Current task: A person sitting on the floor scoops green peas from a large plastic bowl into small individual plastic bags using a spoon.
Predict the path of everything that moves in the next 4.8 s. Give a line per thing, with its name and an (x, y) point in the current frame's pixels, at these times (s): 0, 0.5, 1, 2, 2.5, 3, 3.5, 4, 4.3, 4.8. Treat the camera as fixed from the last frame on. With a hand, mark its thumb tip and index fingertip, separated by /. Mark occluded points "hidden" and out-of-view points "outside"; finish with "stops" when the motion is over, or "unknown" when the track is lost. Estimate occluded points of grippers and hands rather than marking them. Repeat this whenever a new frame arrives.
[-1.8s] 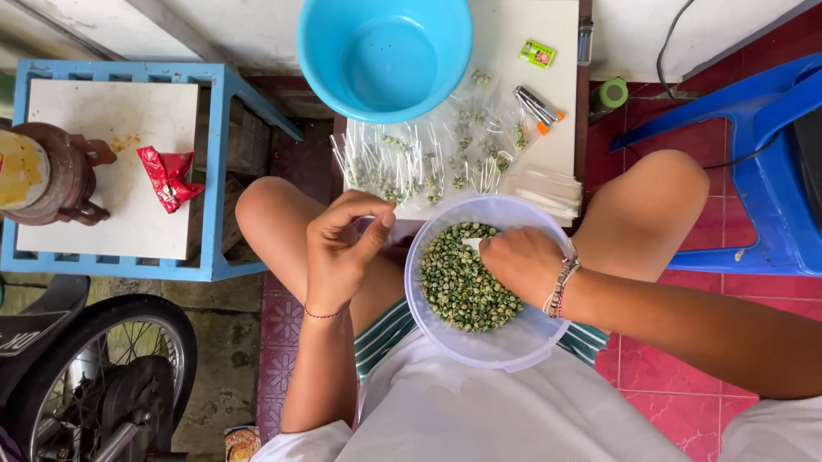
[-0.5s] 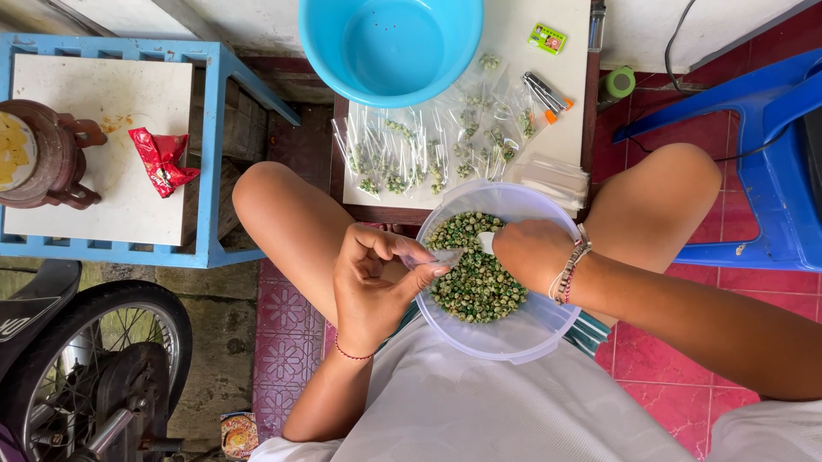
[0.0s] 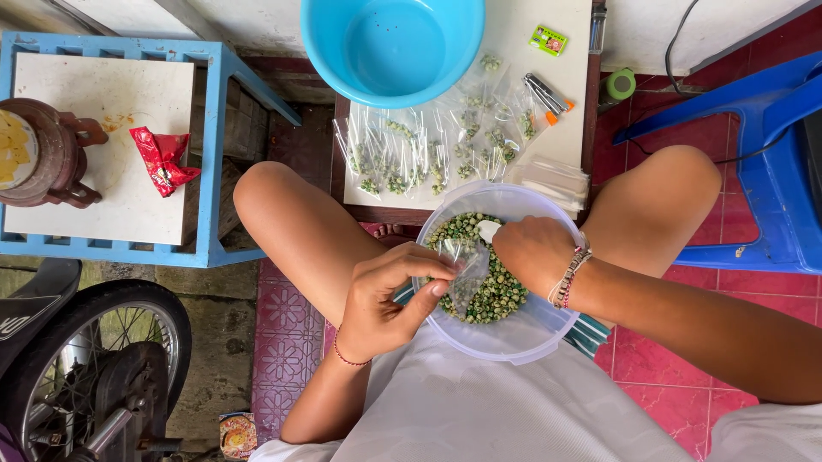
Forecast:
white plastic spoon: (489, 231) (487, 229) (479, 232) (535, 258) (537, 253) (545, 236) (474, 229) stops
small clear plastic bag: (462, 267) (463, 270) (471, 263) (467, 268) (491, 267) (454, 250) stops
left hand: (450, 280)/(455, 276) (464, 285)/(436, 281) (468, 278)/(454, 280) (473, 285)/(451, 276) (500, 285)/(474, 283) (464, 261)/(440, 263) (461, 258)/(428, 255) (465, 264)/(434, 261) stops
right hand: (516, 241)/(520, 253) (510, 244)/(518, 258) (508, 240)/(510, 250) (576, 294)/(586, 293) (580, 292)/(591, 282) (605, 277)/(594, 273) (504, 241)/(506, 251) (508, 240)/(514, 252) (506, 242)/(509, 252) (506, 239)/(508, 247)

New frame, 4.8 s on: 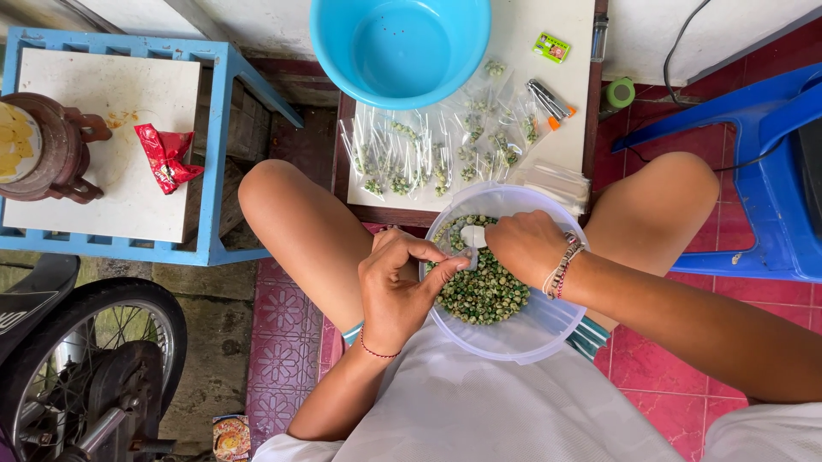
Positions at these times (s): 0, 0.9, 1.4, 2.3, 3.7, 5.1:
white plastic spoon: (475, 236) (481, 245) (555, 239) (482, 243) (481, 237) (477, 235)
small clear plastic bag: (457, 250) (452, 250) (488, 255) (476, 254) (490, 239) (491, 240)
left hand: (469, 260)/(441, 257) (465, 261)/(438, 256) (491, 275)/(469, 269) (489, 268)/(461, 261) (498, 252)/(472, 249) (498, 253)/(475, 251)
right hand: (507, 240)/(509, 248) (520, 254)/(515, 253) (616, 271)/(603, 260) (524, 261)/(520, 260) (506, 244)/(510, 259) (504, 244)/(510, 257)

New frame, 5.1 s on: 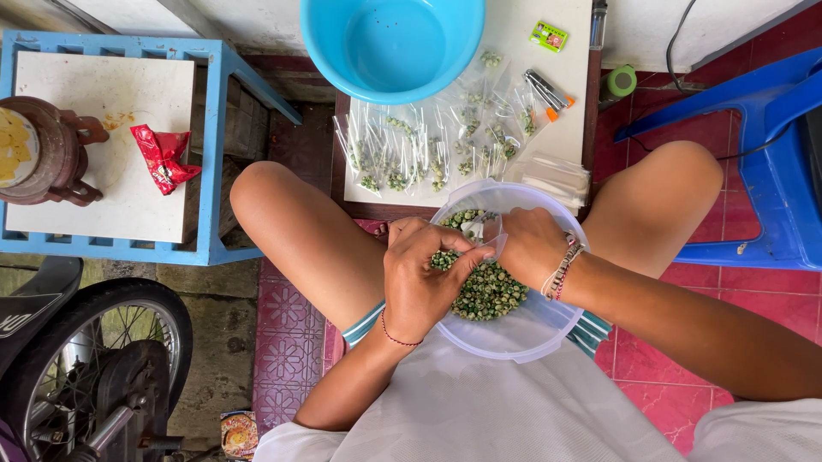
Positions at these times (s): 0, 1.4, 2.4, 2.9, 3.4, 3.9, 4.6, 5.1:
white plastic spoon: (474, 230) (482, 236) (560, 255) (542, 251) (514, 273) (474, 251) stops
small clear plastic bag: (484, 236) (484, 237) (487, 254) (499, 260) (459, 246) (459, 234) (472, 238) (472, 240)
left hand: (492, 250)/(468, 248) (491, 249)/(467, 246) (495, 275)/(471, 273) (506, 275)/(482, 276) (460, 250)/(433, 247) (463, 235)/(436, 240) (472, 236)/(444, 241) (474, 237)/(448, 242)
right hand: (502, 239)/(508, 252) (507, 246)/(511, 253) (613, 284)/(596, 275) (593, 298)/(585, 275) (575, 279)/(563, 291) (501, 246)/(503, 247) stops

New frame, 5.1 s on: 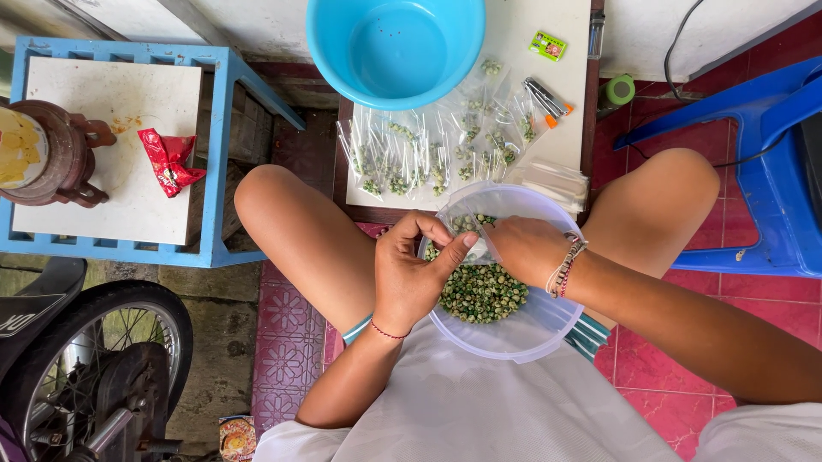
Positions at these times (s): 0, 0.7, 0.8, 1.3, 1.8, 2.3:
white plastic spoon: (478, 250) (481, 252) (481, 252) (479, 254) (480, 254) (519, 287)
left hand: (474, 236)/(448, 241) (475, 238)/(449, 243) (475, 238)/(450, 243) (474, 239)/(449, 244) (472, 239)/(446, 244) (482, 261)/(458, 267)
right hand: (496, 246)/(499, 248) (494, 245)/(495, 247) (491, 245)/(494, 249) (492, 244)/(491, 248) (507, 247)/(487, 250) (591, 284)/(557, 291)

